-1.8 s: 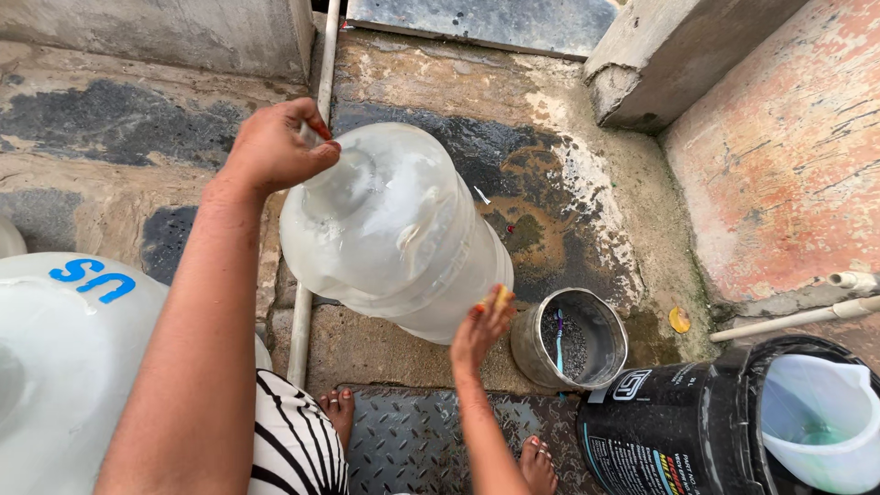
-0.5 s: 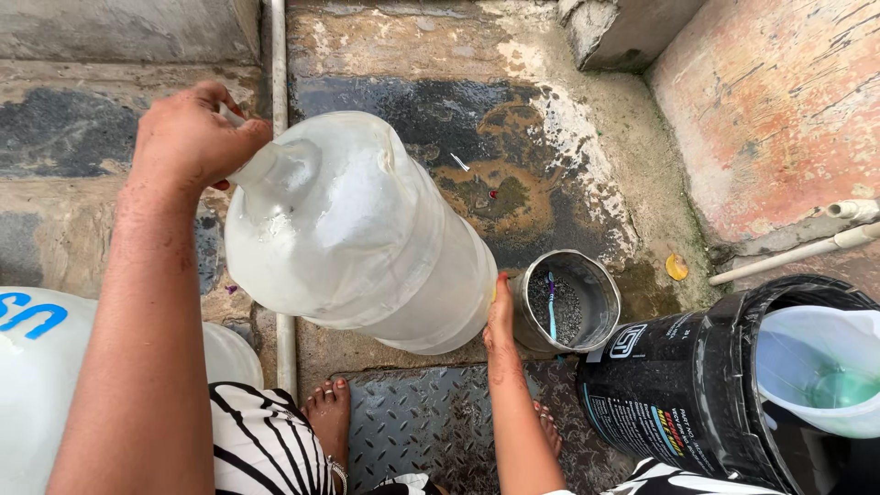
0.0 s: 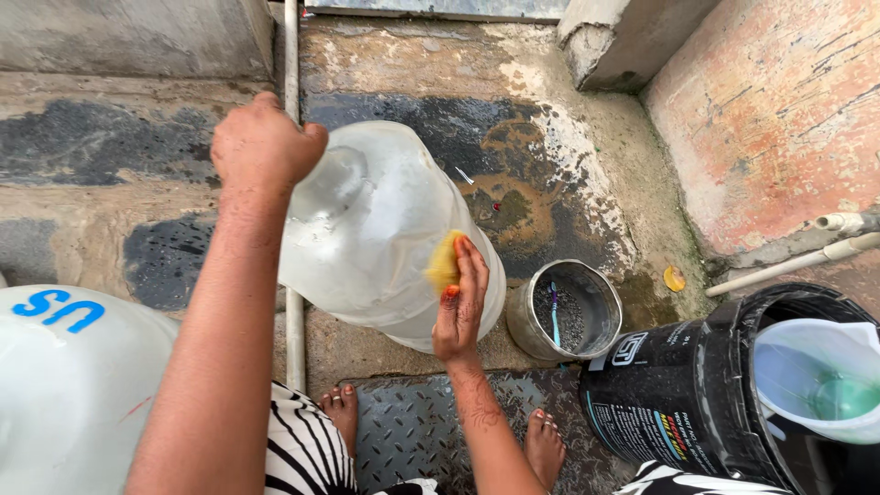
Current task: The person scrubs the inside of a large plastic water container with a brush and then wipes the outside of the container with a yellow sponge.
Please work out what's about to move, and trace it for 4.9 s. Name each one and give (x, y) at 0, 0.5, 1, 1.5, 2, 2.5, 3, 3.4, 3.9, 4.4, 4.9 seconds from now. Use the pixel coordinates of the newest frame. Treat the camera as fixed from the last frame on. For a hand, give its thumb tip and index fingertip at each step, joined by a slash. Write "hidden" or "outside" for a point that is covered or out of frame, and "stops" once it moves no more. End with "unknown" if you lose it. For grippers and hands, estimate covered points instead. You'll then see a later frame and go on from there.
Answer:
large clear plastic water jug: (388, 234) (373, 256) (370, 253) (352, 277) (371, 258) (375, 252) (366, 247) (364, 235) (361, 228) (346, 228) (350, 232)
yellow sponge: (444, 261) (430, 239) (373, 298) (369, 214) (394, 308) (419, 290) (426, 287) (485, 281) (485, 255) (482, 317) (437, 237)
left hand: (316, 129)/(270, 115) (314, 134)/(274, 123) (312, 138)/(278, 118) (330, 133)/(302, 112) (348, 121)/(341, 106) (333, 132)/(306, 104) (319, 136)/(295, 116) (293, 137)/(279, 118) (267, 129)/(245, 120) (222, 120)/(203, 120) (229, 131)/(203, 132)
right hand: (451, 289)/(464, 241) (416, 307)/(438, 229) (323, 390)/(370, 303) (333, 266)/(355, 192) (353, 348)/(393, 300) (372, 333)/(421, 285) (384, 332)/(432, 276) (494, 285)/(490, 269) (493, 256)/(491, 253) (513, 296)/(475, 297) (456, 259)/(447, 225)

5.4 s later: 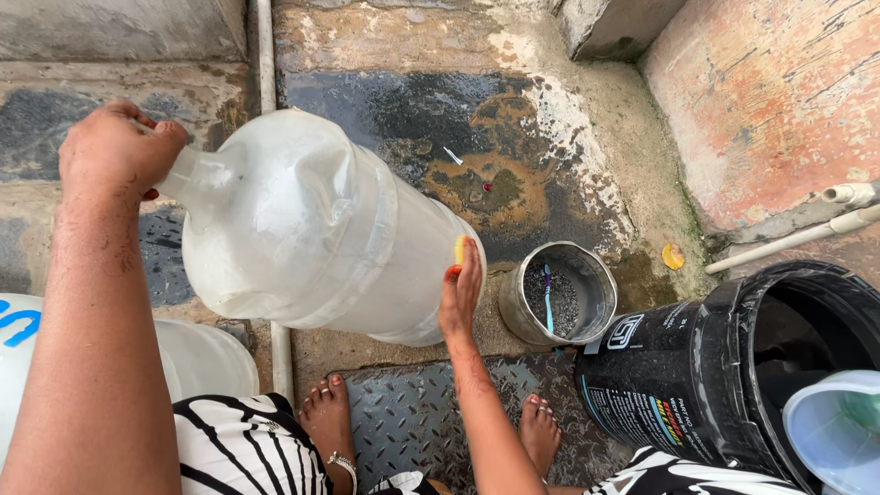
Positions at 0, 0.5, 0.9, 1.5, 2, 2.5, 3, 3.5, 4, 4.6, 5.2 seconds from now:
large clear plastic water jug: (325, 230) (329, 232) (336, 239) (337, 249) (339, 269) (331, 277) (336, 273) (361, 246) (359, 257) (345, 258) (344, 252)
yellow sponge: (461, 252) (489, 286) (495, 290) (386, 237) (392, 199) (388, 233) (389, 255) (288, 252) (369, 319) (405, 275) (427, 236)
left hand: (172, 129)/(143, 128) (170, 139)/(143, 139) (179, 142)/(139, 148) (194, 159)/(147, 146) (227, 167)/(200, 152) (212, 172)/(190, 163) (230, 169)/(208, 155) (279, 147)/(254, 131) (273, 144)/(249, 124) (267, 158)/(242, 141) (259, 158)/(240, 144)
right hand: (454, 271)/(463, 237) (498, 293)/(491, 281) (528, 286)/(489, 283) (372, 287)/(394, 227) (402, 218)/(403, 181) (388, 271)/(395, 202) (375, 313)/(403, 221) (248, 366)/(256, 245) (310, 418)/(364, 310) (360, 343)/(423, 260) (430, 289)/(442, 215)

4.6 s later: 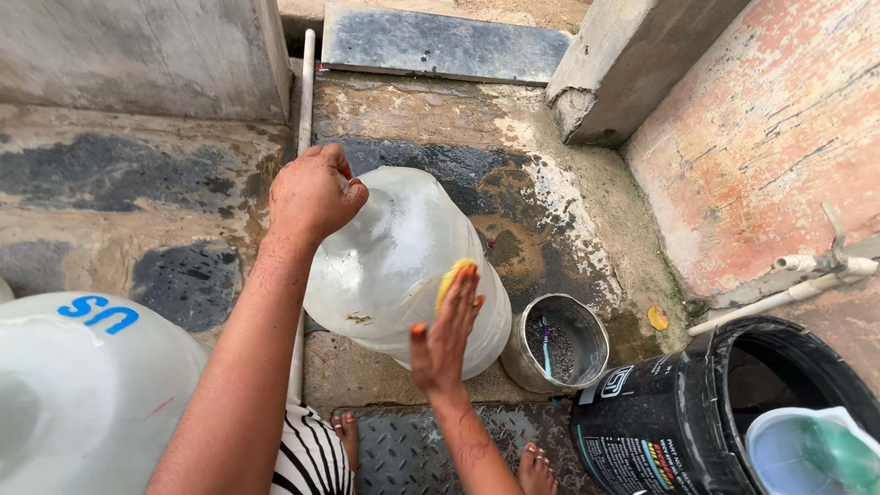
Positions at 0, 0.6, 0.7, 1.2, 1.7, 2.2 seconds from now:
yellow sponge: (455, 283) (468, 258) (480, 261) (469, 291) (509, 304) (494, 355)
left hand: (357, 189)/(340, 177) (349, 190)/(336, 179) (345, 193)/(332, 180) (330, 180)/(317, 171) (316, 184)/(302, 172) (307, 185)/(287, 182)
right hand: (422, 331)/(466, 275) (473, 297)/(478, 246) (490, 281)/(483, 248) (463, 322)/(472, 281) (502, 314)/(516, 297) (526, 328)/(490, 327)

